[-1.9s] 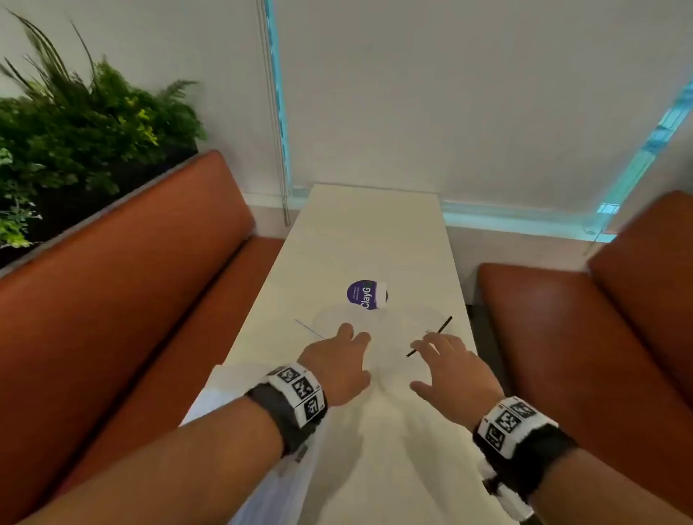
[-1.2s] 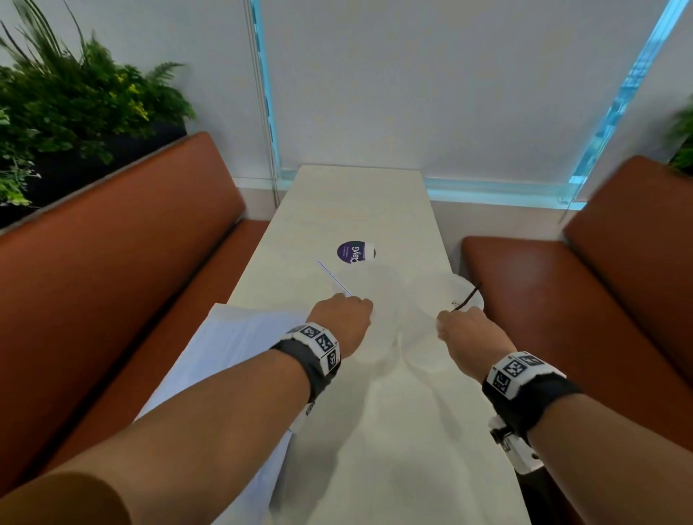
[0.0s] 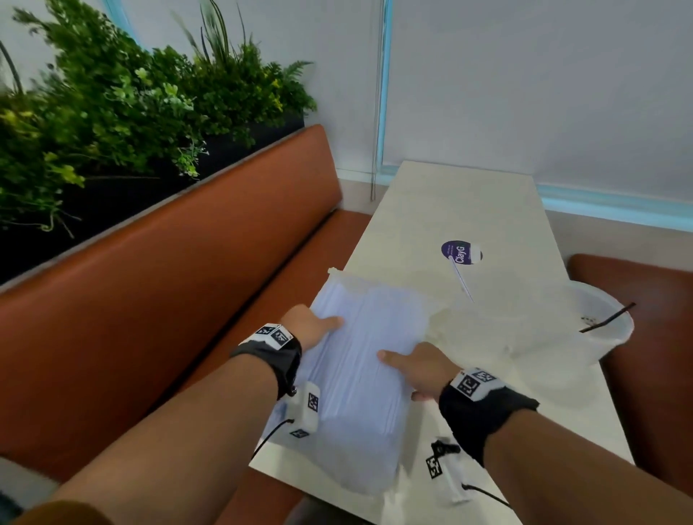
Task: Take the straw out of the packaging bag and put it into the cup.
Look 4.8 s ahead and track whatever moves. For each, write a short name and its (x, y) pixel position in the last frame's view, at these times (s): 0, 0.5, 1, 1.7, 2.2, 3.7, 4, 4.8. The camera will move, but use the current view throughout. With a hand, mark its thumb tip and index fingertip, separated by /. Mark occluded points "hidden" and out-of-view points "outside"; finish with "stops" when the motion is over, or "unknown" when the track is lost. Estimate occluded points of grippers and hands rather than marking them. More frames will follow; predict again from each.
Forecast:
translucent bag of blue-striped straws: (357, 377) (433, 289) (524, 384) (516, 392) (514, 383) (507, 408) (497, 416) (507, 406)
left hand: (343, 317)/(311, 318) (398, 293)/(376, 258) (471, 297)/(456, 278) (431, 249)/(452, 240) (419, 240)/(430, 247) (470, 301)/(461, 323) (461, 356)/(456, 364) (485, 358)/(467, 312)
right hand: (377, 350)/(389, 359) (458, 326)/(487, 277) (675, 316)/(655, 293) (475, 256)/(467, 249) (500, 244)/(498, 253) (539, 308)/(541, 335) (530, 349)/(538, 370) (552, 391)/(552, 363)

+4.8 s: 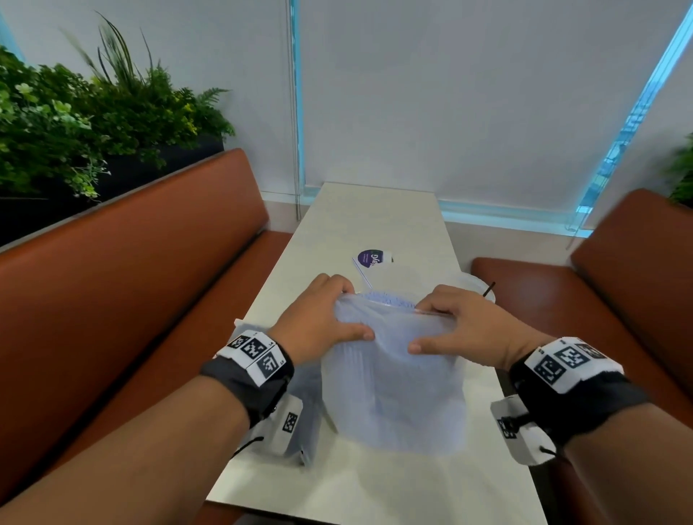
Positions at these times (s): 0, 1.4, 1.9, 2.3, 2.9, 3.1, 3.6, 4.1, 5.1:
translucent bag of blue-striped straws: (394, 373) (397, 374) (398, 365) (402, 360) (391, 362) (392, 368) (399, 371) (398, 366) (384, 362)
left hand: (372, 334)/(355, 297) (347, 313)/(351, 313) (370, 329)/(358, 354) (388, 335)/(365, 292) (386, 354)/(356, 286) (388, 362)/(359, 289) (387, 391)/(367, 292) (382, 394)/(384, 323) (376, 383)/(374, 343)
right hand: (413, 347)/(417, 327) (399, 363)/(422, 336) (421, 340)/(432, 358) (437, 319)/(450, 296) (435, 307)/(436, 295) (432, 304)/(424, 317) (425, 294)/(417, 314) (429, 304)/(431, 294) (396, 392)/(406, 339)

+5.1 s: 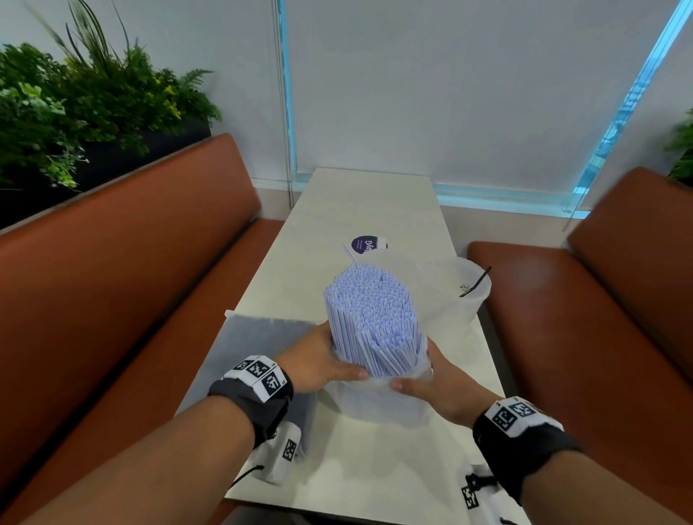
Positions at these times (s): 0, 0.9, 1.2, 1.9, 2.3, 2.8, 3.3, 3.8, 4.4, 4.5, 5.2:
translucent bag of blue-striped straws: (377, 352) (380, 350) (381, 349) (382, 351) (382, 350) (381, 348) (380, 346) (416, 406) (423, 416) (422, 410) (418, 398)
left hand: (369, 373)/(367, 332) (369, 357)/(365, 321) (370, 354)/(364, 315) (373, 364)/(367, 322) (371, 365)/(368, 326) (374, 364)/(369, 325) (370, 355)/(369, 324) (391, 358)/(373, 384) (380, 350)/(345, 346) (384, 355)/(347, 339) (392, 358)/(388, 354)
right hand: (390, 382)/(399, 328) (430, 326)/(430, 312) (423, 320)/(427, 299) (416, 362)/(418, 323) (430, 349)/(420, 343) (420, 336)/(412, 338) (399, 365)/(432, 311) (389, 350)/(413, 329) (402, 368)/(412, 340) (402, 365)/(412, 335) (393, 358)/(394, 358)

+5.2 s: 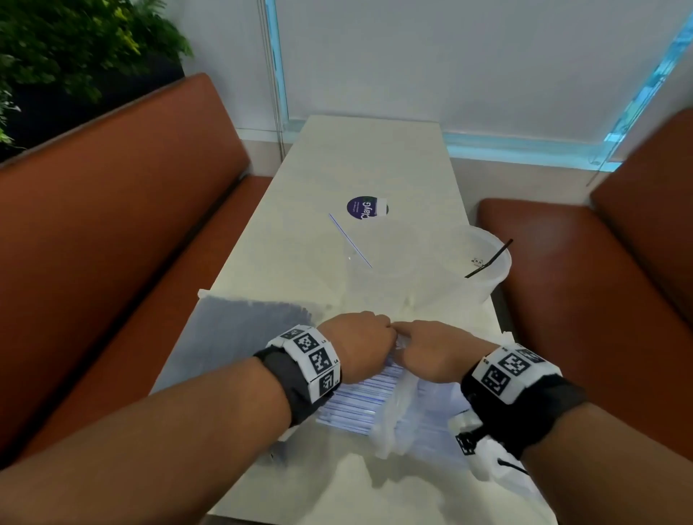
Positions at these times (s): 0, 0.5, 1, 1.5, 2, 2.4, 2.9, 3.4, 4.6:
translucent bag of blue-striped straws: (417, 413) (415, 410) (402, 398) (400, 395) (395, 395) (390, 389) stops
bunch of blue-striped straws: hidden hidden (373, 334) (367, 327) (307, 303) (272, 269) (327, 269) (333, 133) (311, 195)
left hand: (387, 352)/(384, 344) (379, 346)/(384, 332) (373, 344)/(368, 326) (349, 320)/(358, 312) (276, 294)/(282, 291) (250, 262)/(264, 260) (351, 281)/(358, 267) (386, 144)/(376, 143) (327, 183)/(323, 190)
right hand: (388, 354)/(389, 351) (395, 346)/(381, 340) (389, 341)/(377, 321) (387, 344)/(379, 323) (375, 334)/(386, 319) (393, 269)/(388, 287) (420, 238)/(398, 259) (429, 215)/(384, 236) (370, 286)/(372, 294)

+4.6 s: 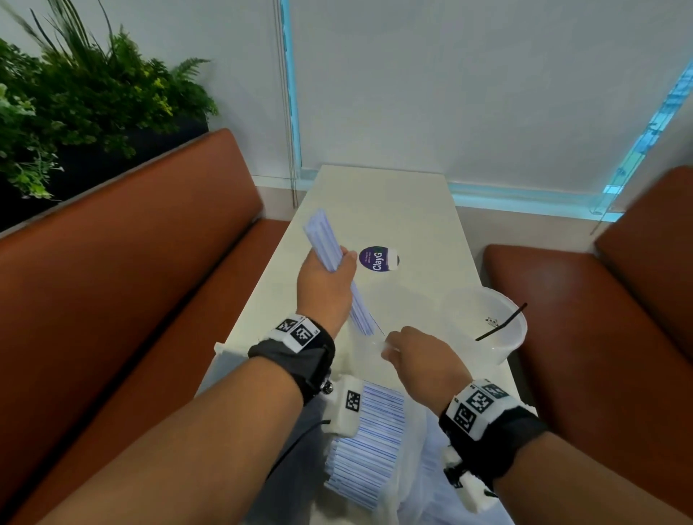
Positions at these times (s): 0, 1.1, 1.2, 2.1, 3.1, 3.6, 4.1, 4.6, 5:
clear plastic cup: (392, 319) (372, 333) stops
translucent bag of blue-striped straws: (417, 460) (418, 478) (416, 482) (421, 477) (410, 470) stops
bunch of blue-striped straws: (342, 276) (365, 323) stops
bunch of blue-striped straws: hidden hidden hidden (373, 398) (338, 334) (352, 230) (349, 246) (323, 250) (355, 292)
left hand: (349, 251)/(346, 258) (397, 392)/(392, 383) (392, 428)/(389, 408) (348, 393)/(351, 378) (375, 344)/(377, 333) (383, 216)/(371, 217) (370, 232)/(362, 235) (336, 222)/(333, 228) (368, 293)/(354, 282)
right hand: (388, 348)/(390, 356) (402, 405)/(427, 405) (406, 402)/(423, 402) (414, 383)/(415, 386) (420, 318)/(397, 332) (435, 288)/(391, 305) (352, 336)/(360, 320) (376, 358)/(376, 354) (375, 353)/(372, 353)

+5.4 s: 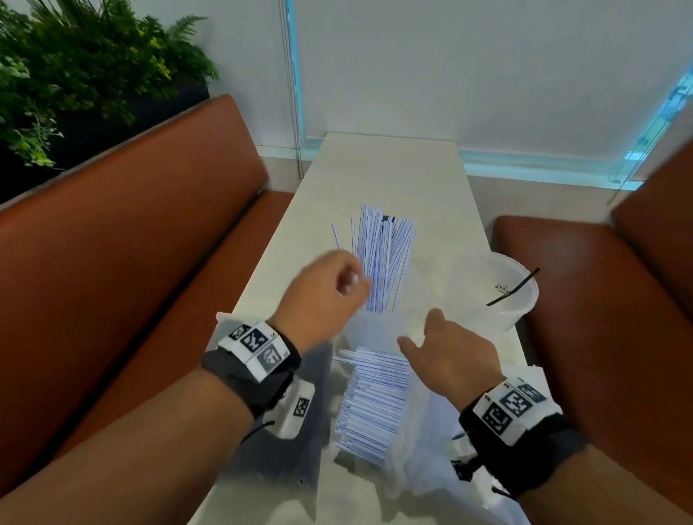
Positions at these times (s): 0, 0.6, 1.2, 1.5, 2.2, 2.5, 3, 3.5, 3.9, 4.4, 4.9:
bunch of blue-striped straws: hidden hidden (362, 358) (345, 355) (299, 309) (347, 294) (367, 264) (340, 175) (349, 186) (336, 220) (368, 258)
left hand: (369, 281)/(365, 275) (403, 380)/(401, 361) (334, 352)/(343, 339) (325, 354)/(326, 348) (261, 310)/(261, 310) (314, 298)/(323, 293) (373, 279)/(376, 274) (381, 192)/(366, 183) (382, 205)/(368, 191) (353, 211)/(349, 217) (382, 277)/(371, 248)
right hand: (404, 332)/(430, 332) (415, 347)/(421, 346) (421, 339)/(415, 339) (420, 342)/(414, 342) (441, 280)/(416, 294) (437, 264)/(416, 267) (465, 243)/(420, 256) (433, 238)/(379, 258) (359, 285)/(371, 292) (382, 323)/(381, 325) (379, 317)/(377, 315)

